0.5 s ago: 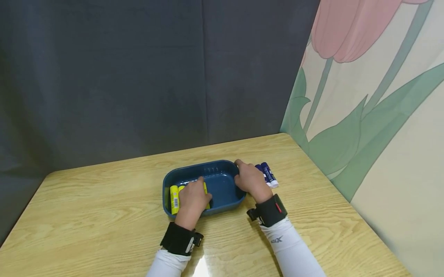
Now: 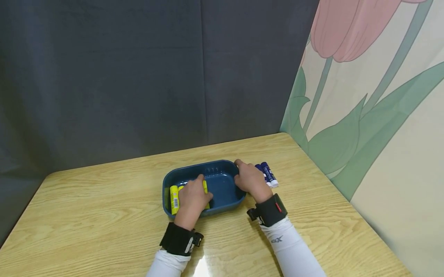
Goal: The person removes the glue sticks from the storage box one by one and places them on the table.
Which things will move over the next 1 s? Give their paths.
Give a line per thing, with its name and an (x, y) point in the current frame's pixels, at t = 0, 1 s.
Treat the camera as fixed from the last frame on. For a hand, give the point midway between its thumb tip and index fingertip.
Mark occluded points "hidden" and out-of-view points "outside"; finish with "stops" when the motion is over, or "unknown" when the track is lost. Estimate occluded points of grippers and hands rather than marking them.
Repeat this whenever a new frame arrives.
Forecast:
yellow glue stick: (206, 194) (198, 187)

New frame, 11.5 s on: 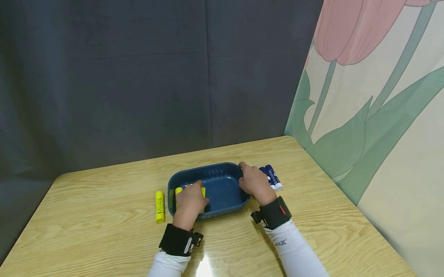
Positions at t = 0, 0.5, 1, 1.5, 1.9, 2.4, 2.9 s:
yellow glue stick: (203, 199) (203, 198) (203, 196) (202, 194) (200, 192) (197, 191) (190, 189)
left hand: (210, 193) (211, 192) (211, 191) (210, 189) (209, 186) (206, 184) (198, 182)

